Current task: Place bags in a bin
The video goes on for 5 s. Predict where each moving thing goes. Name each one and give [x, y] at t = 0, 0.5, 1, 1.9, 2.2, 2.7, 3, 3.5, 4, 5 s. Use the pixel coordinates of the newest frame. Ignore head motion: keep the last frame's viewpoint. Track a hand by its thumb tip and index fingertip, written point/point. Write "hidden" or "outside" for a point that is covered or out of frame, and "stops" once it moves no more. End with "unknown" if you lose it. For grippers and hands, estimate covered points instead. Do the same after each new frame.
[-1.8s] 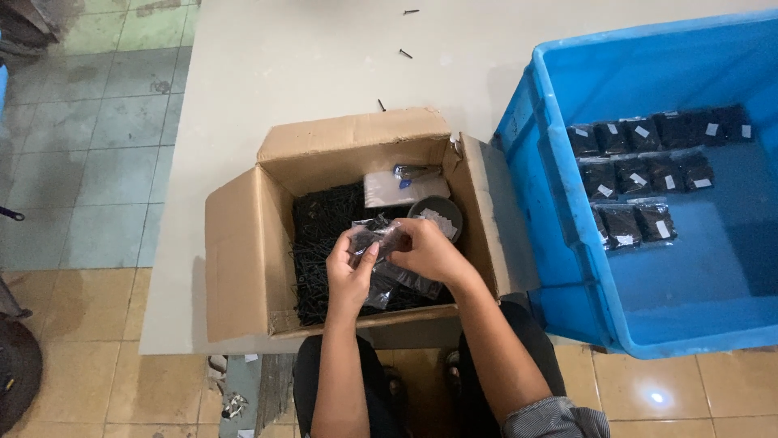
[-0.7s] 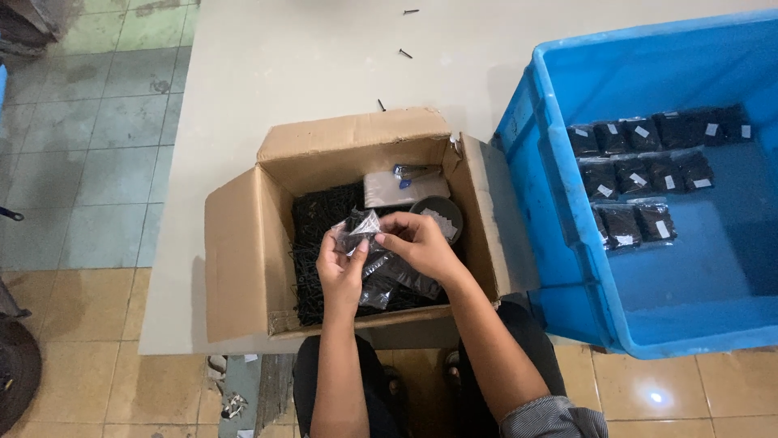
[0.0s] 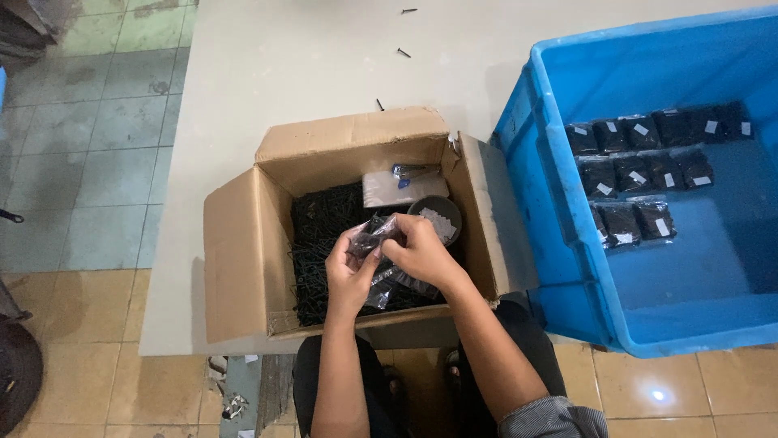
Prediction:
small clear plastic bag: [372, 236] [372, 242] [382, 247] [368, 240] [360, 234] [366, 233] [373, 241] [356, 227] [352, 225] [367, 243]
left hand: [380, 249]/[369, 228] [383, 256]/[373, 232] [393, 255]/[391, 233] [372, 250]/[362, 230] [369, 247]/[354, 225] [370, 245]/[364, 231] [372, 251]/[370, 241] [363, 239]/[355, 227] [355, 236]/[356, 226] [385, 246]/[375, 240]
right hand: [386, 240]/[384, 240] [394, 248]/[392, 235] [407, 229]/[403, 234] [386, 235]/[386, 204] [370, 247]/[367, 226] [375, 241]/[383, 252] [383, 242]/[388, 254] [377, 242]/[376, 241] [378, 236]/[378, 231] [383, 254]/[375, 249]

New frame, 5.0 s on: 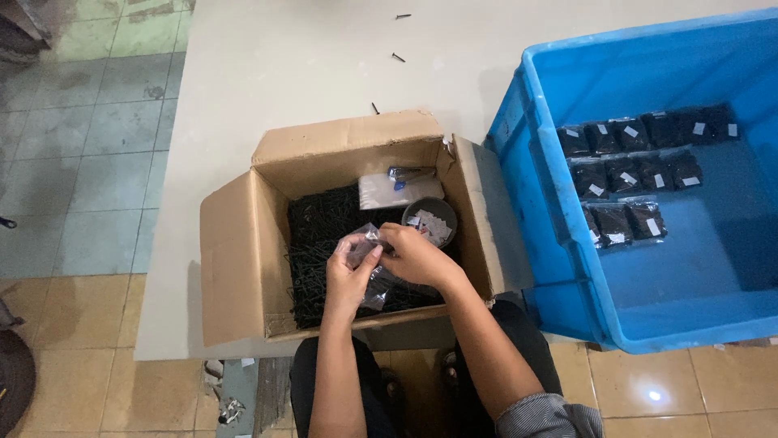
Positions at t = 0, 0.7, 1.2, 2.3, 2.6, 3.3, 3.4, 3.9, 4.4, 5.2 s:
small clear plastic bag: [363, 245] [354, 253] [355, 249] [365, 245] [360, 243] [359, 247] [357, 246] [357, 227] [349, 226] [341, 221]
left hand: [381, 248]/[372, 242] [368, 251]/[363, 249] [352, 243]/[350, 245] [360, 244]/[360, 242] [355, 239]/[358, 240] [344, 239]/[337, 233] [345, 241]/[330, 232] [344, 237]/[340, 228] [345, 237]/[351, 231] [363, 244]/[348, 233]
right hand: [379, 255]/[372, 251] [371, 266]/[372, 262] [370, 261]/[374, 256] [371, 236]/[373, 231] [371, 233]/[369, 228] [370, 249]/[372, 239] [370, 244]/[371, 239] [375, 229]/[374, 229] [369, 242]/[367, 226] [370, 242]/[370, 240]

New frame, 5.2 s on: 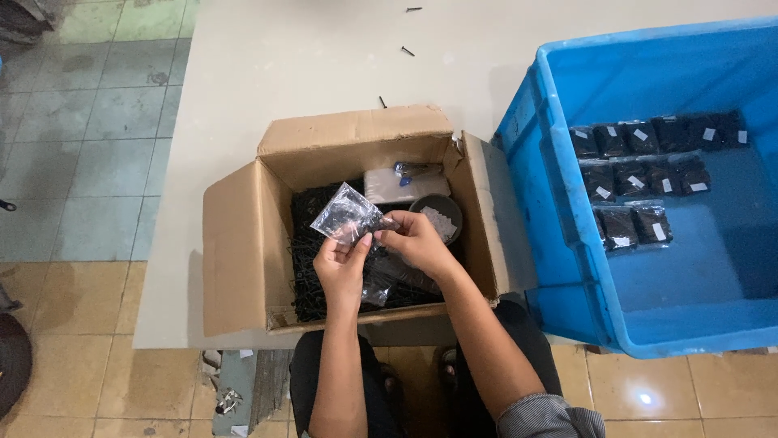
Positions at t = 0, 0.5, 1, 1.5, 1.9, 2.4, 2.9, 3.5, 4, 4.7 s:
small clear plastic bag: [346, 215] [344, 214] [347, 215] [350, 211] [355, 219] [356, 211] [364, 216] [371, 224] [375, 207] [414, 285]
left hand: [368, 239]/[352, 228] [368, 238]/[352, 230] [366, 237]/[347, 226] [367, 238]/[351, 224] [375, 241]/[359, 230] [367, 235]/[360, 226] [372, 239]/[364, 228] [366, 236]/[360, 227] [368, 231]/[363, 222] [401, 288]/[394, 274]
right hand: [375, 238]/[375, 236] [372, 233]/[373, 231] [372, 231]/[371, 230] [374, 233]/[375, 230] [374, 233]/[377, 231] [374, 234]/[379, 232] [372, 231]/[378, 229] [375, 231]/[378, 229] [382, 224]/[386, 221] [439, 286]/[442, 267]

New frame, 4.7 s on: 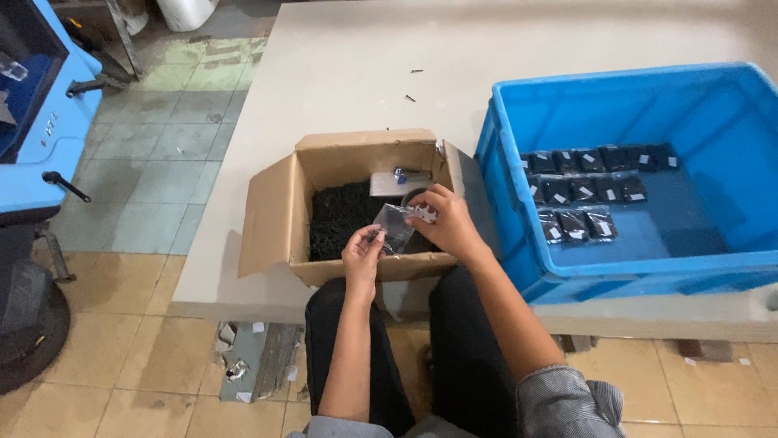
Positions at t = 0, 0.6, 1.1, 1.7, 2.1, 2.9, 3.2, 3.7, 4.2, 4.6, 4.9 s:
small clear plastic bag: [393, 227] [400, 249] [397, 243] [347, 201] [334, 203] [328, 206] [356, 206] [369, 214] [362, 204] stops
left hand: [384, 235]/[379, 227] [390, 254]/[384, 245] [384, 249]/[379, 242] [325, 209]/[333, 202] [309, 205]/[322, 198] [306, 208]/[317, 204] [335, 195]/[351, 192] [347, 194]/[366, 193] [342, 198]/[360, 199] [345, 195]/[362, 198] [349, 195]/[367, 198]
right hand: [410, 220]/[412, 204] [413, 244]/[411, 239] [410, 244]/[403, 246] [383, 176]/[381, 173] [365, 216]/[368, 220] [363, 203]/[364, 205] [371, 198]/[368, 201] [362, 204]/[363, 205] [380, 186]/[381, 180] [379, 192]/[381, 187] [381, 194]/[378, 193]

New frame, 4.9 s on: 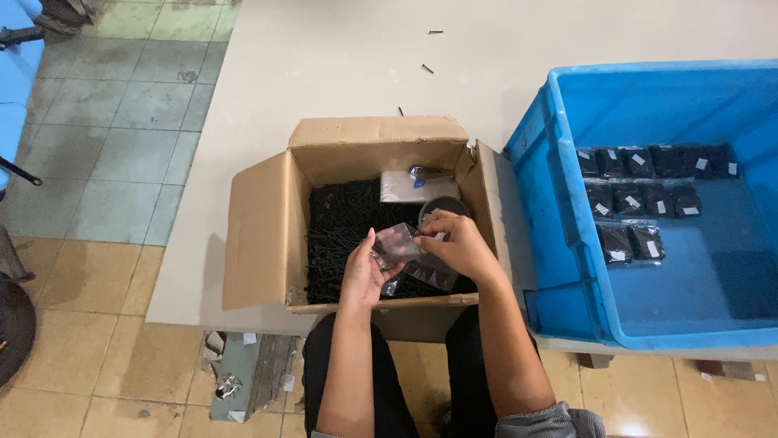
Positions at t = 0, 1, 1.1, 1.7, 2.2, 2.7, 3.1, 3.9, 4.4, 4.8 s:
small clear plastic bag: [396, 245] [397, 246] [404, 252] [378, 240] [371, 238] [336, 242] [337, 241] [363, 241] [379, 243] [383, 245]
left hand: [373, 227]/[392, 229] [371, 229]/[394, 235] [381, 231]/[404, 240] [345, 230]/[370, 232] [349, 229]/[369, 231] [312, 247]/[324, 242] [313, 245]/[325, 241] [340, 237]/[354, 235] [353, 232]/[371, 232] [359, 231]/[378, 231]
right hand: [416, 240]/[413, 237] [416, 242]/[419, 242] [418, 246]/[417, 247] [410, 223]/[405, 218] [387, 234]/[386, 231] [379, 234]/[381, 231] [374, 234]/[379, 234] [419, 213]/[417, 215] [413, 226]/[413, 223] [410, 237]/[411, 233]

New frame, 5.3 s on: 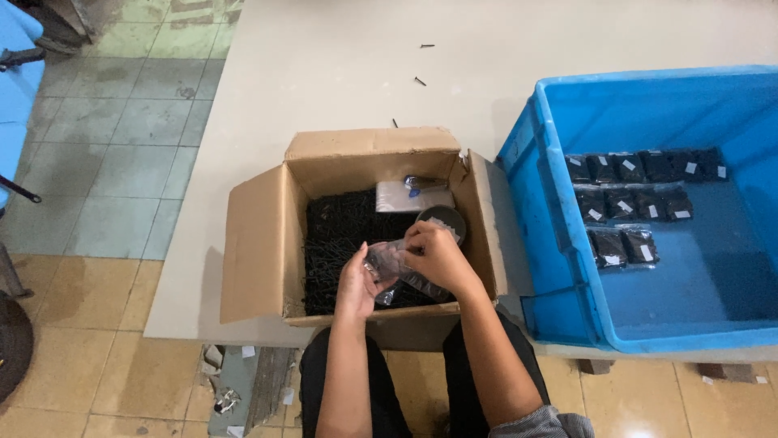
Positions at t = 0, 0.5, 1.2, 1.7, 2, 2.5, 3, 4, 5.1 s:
small clear plastic bag: [388, 259] [349, 254] [346, 253] [347, 252] [357, 246] [392, 254] [402, 256] [341, 244] [332, 251]
left hand: [365, 242]/[384, 244] [322, 248]/[340, 248] [319, 253]/[332, 251] [321, 253]/[335, 251] [330, 248]/[345, 244] [360, 242]/[383, 241] [376, 245]/[393, 242] [319, 249]/[330, 243] [309, 259]/[321, 254]
right hand: [401, 255]/[403, 255] [405, 222]/[399, 223] [372, 239]/[374, 243] [372, 243]/[374, 248] [378, 222]/[382, 220] [422, 218]/[429, 222] [408, 246]/[410, 245] [405, 214]/[403, 214] [367, 243]/[365, 241]

